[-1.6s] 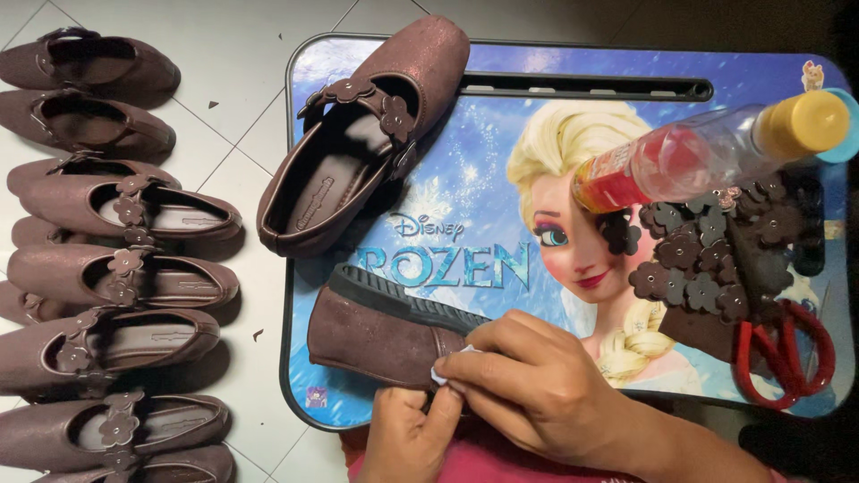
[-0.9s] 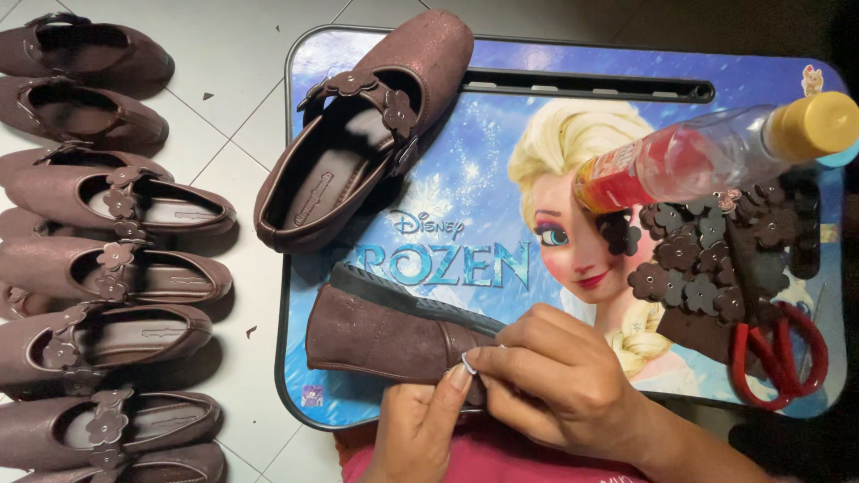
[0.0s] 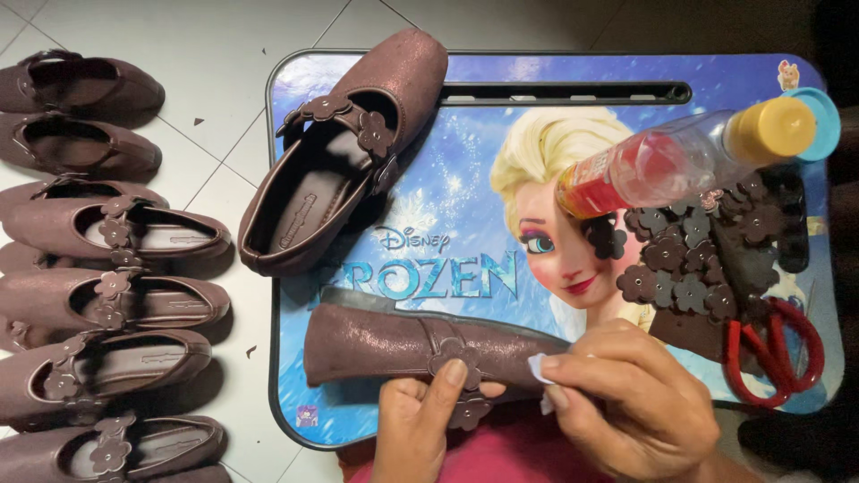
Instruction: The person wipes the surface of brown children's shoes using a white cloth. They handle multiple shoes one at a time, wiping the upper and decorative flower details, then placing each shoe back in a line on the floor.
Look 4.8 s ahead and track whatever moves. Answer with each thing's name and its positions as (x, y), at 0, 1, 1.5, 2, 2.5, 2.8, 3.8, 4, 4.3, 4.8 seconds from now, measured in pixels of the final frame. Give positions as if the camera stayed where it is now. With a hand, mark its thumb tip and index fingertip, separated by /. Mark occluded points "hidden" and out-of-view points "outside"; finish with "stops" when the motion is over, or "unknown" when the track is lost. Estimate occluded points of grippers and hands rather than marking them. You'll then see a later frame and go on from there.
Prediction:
brown flower-strap shoe: (440, 353) (451, 358) (449, 351) (453, 342) (440, 356) (442, 353) (449, 327) (447, 335) (450, 317) (451, 308)
small white cloth: (541, 373) (487, 368) (485, 354) (495, 353) (482, 338) (480, 363) (549, 352) (552, 357) (488, 313) (478, 300)
left hand: (454, 368)/(480, 372) (461, 376)/(476, 394) (457, 361)/(474, 347) (469, 348)/(480, 331) (501, 372)/(492, 340) (505, 371)/(499, 340) (491, 348)/(494, 346) (478, 372)/(471, 366) (475, 340)/(475, 334) (485, 334)/(451, 342)
right hand: (551, 375)/(552, 352) (501, 382)/(503, 365) (494, 373)/(489, 352) (505, 369)/(504, 350) (494, 336)/(496, 319) (493, 371)/(492, 355) (556, 343)/(548, 325) (549, 348)/(542, 332) (494, 329)/(488, 306) (497, 317)/(488, 295)

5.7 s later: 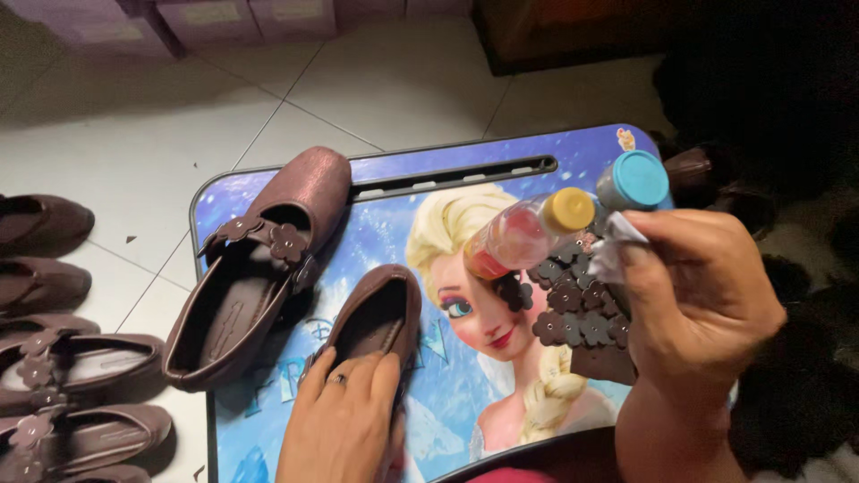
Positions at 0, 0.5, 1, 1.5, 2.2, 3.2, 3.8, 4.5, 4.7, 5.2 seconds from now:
brown flower-strap shoe: (365, 346) (351, 379) (350, 380) (370, 409) (355, 404) (360, 404) (354, 399) (353, 405) (349, 384) (357, 398)
small white cloth: (615, 247) (603, 229) (632, 253) (622, 236) (449, 384) (404, 420) (388, 429) (393, 380) (421, 377) (394, 397)
plastic bottle with yellow cap: (523, 235) (525, 236) (570, 252) (533, 233) (517, 235) stops
left hand: (397, 405)/(387, 369) (390, 428)/(366, 402) (379, 440)/(371, 394) (357, 480)/(339, 454) (380, 436)/(360, 445) (369, 438)/(362, 437) (348, 417)/(340, 446) (379, 436)/(357, 434) (352, 430)/(335, 431) (368, 433)/(355, 423)
right hand: (629, 239)/(638, 223) (560, 232)/(577, 201) (652, 200)/(628, 191) (564, 233)/(607, 211) (459, 390)/(455, 372) (419, 430)/(405, 418) (387, 449)/(379, 438) (404, 395)/(394, 379) (425, 380)/(418, 364) (399, 417)/(391, 399)

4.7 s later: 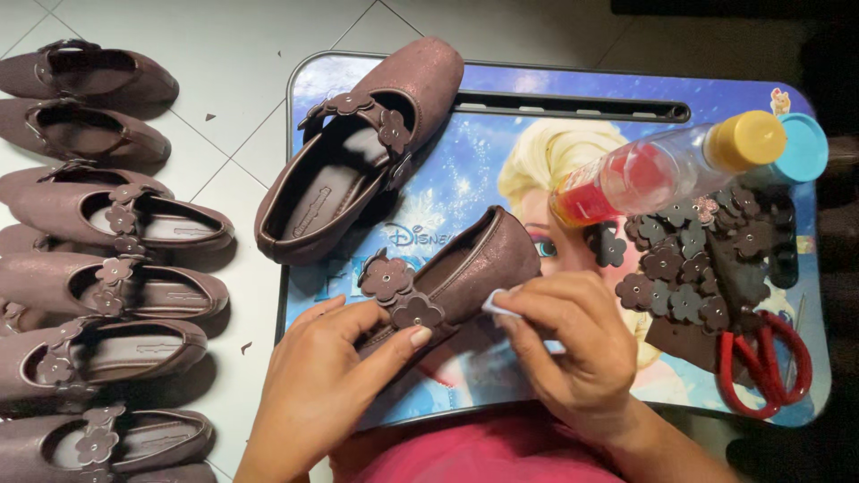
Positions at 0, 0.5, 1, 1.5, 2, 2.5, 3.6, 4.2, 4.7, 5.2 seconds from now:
brown flower-strap shoe: (419, 298) (425, 313) (424, 310) (424, 340) (425, 337) (438, 368) (440, 372) (449, 375) (442, 363) (439, 358)
small white cloth: (502, 306) (465, 320) (473, 331) (527, 373) (469, 366) (479, 442) (471, 357) (527, 353) (489, 346) (504, 375)
left hand: (417, 341)/(396, 339) (433, 347)/(417, 337) (435, 342)/(407, 341) (434, 406)/(430, 381) (448, 384)/(414, 338) (465, 448)/(434, 400) (474, 431)/(457, 414) (474, 437)/(455, 425) (451, 401)/(450, 402) (453, 385)/(446, 374)
right hand: (503, 310)/(504, 291) (465, 340)/(464, 321) (483, 333)/(484, 318) (546, 357)/(532, 349) (487, 383)/(483, 363) (491, 452)/(488, 434) (476, 352)/(473, 329) (525, 337)/(526, 315) (504, 380)/(491, 351) (489, 421)/(488, 409)

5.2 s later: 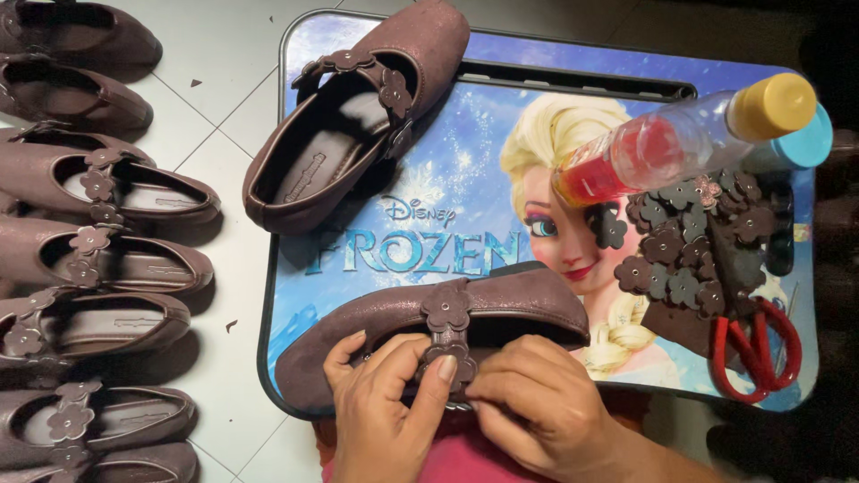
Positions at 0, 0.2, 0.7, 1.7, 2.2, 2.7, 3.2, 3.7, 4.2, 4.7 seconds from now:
small white cloth: (499, 354) (504, 366) (476, 375) (461, 346) (465, 353) (459, 343) (461, 350) (457, 344) (456, 362) (446, 338)
left hand: (446, 363)/(439, 353) (448, 363)/(439, 348) (450, 360)/(439, 348) (442, 352)/(440, 343) (450, 359)/(437, 341) (444, 351)/(437, 343) (441, 346)/(439, 346) (443, 338)/(440, 341) (438, 333)/(437, 338) (420, 327)/(428, 346)
right hand: (481, 400)/(481, 387) (522, 360)/(520, 347) (478, 370)/(474, 350) (473, 354)/(474, 340) (479, 355)/(479, 335) (468, 357)/(473, 340) (467, 359)/(477, 341) (459, 364)/(464, 348) (464, 374)/(465, 356) (451, 368)/(438, 339)

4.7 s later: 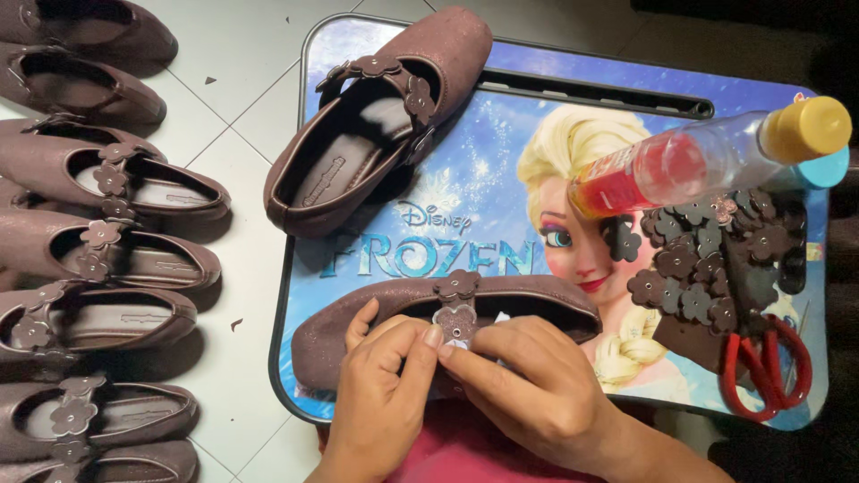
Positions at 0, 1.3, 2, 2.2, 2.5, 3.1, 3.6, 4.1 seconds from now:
brown flower-strap shoe: (443, 329) (446, 334) (448, 334) (448, 335) (449, 336) (451, 336) (441, 343) (427, 260)
small white cloth: (459, 346) (513, 363) (475, 335) (487, 342) (467, 342) (490, 337) (574, 354) (627, 329)
left hand: (432, 334)/(438, 353) (470, 352)/(447, 331) (464, 374)/(459, 350) (469, 365)/(459, 349) (466, 370)/(463, 351) (467, 352)/(455, 346) (473, 381)/(436, 375) (409, 358)/(436, 331)
right hand: (463, 377)/(453, 347) (526, 369)/(521, 349) (493, 374)/(475, 340) (504, 360)/(492, 331) (492, 375)/(475, 341) (516, 388)/(492, 342) (627, 359)/(617, 338) (670, 314)/(638, 280)

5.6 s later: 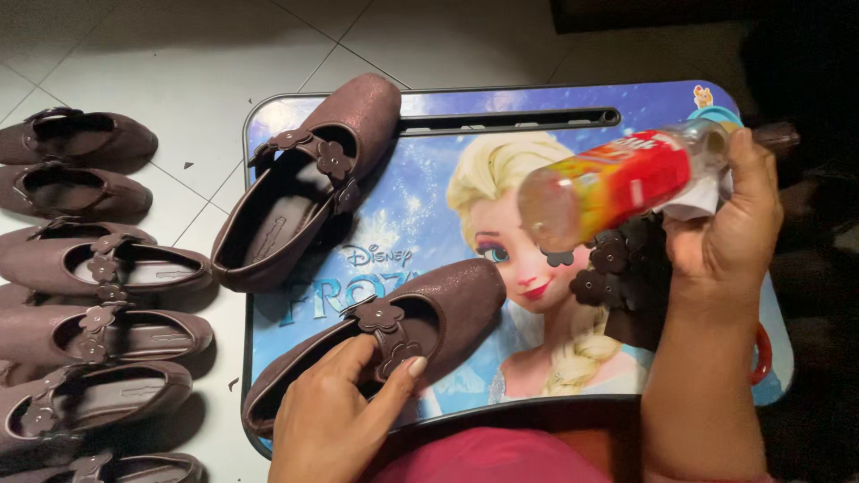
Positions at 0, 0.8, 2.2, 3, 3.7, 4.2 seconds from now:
small white cloth: (698, 197) (579, 266) (430, 374) (431, 375) (415, 381) (418, 379)
plastic bottle with yellow cap: (624, 181) (572, 172) stops
left hand: (414, 367)/(381, 360) (407, 375)/(396, 356) (400, 372)/(405, 367) (398, 362)/(399, 357) (395, 360)/(394, 364) (396, 361)/(390, 371)
right hand: (747, 137)/(740, 146) (586, 269)/(595, 251) (439, 363)/(435, 346) (442, 369)/(441, 352) (420, 397)/(416, 379) (425, 391)/(421, 373)

